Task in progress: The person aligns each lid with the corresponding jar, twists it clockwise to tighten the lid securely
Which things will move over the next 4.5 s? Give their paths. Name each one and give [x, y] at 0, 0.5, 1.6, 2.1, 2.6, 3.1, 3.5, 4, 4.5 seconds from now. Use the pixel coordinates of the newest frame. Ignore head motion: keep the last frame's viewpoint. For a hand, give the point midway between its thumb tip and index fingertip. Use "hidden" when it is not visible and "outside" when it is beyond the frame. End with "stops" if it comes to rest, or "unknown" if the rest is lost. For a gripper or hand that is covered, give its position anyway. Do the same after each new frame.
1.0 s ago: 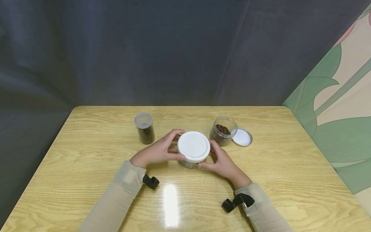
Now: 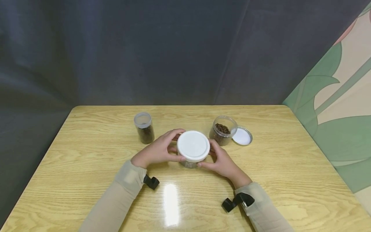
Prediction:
wide jar with white lid: [192, 150] [192, 150] [192, 149] [192, 145] [191, 138] [186, 132] [182, 129] stops
left hand: [191, 145] [191, 145] [189, 147] [189, 145] [187, 137] [182, 132] [179, 129] stops
right hand: [203, 152] [203, 153] [203, 153] [203, 149] [202, 143] [196, 136] [193, 133] stops

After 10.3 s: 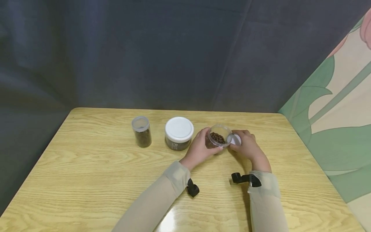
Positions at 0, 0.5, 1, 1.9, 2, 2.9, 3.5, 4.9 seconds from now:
short clear jar of coffee beans: [219, 138] [216, 143] [215, 148] [210, 155] [209, 156] stops
gold metal lid with white lining: [235, 140] [237, 138] [238, 136] [233, 130] [233, 129] [227, 142] [216, 148] [211, 151]
left hand: [220, 138] [219, 143] [218, 146] [210, 152] [210, 153] [207, 155] stops
right hand: [235, 138] [237, 134] [241, 129] [237, 123] [237, 123] [234, 147] [222, 158] [216, 151]

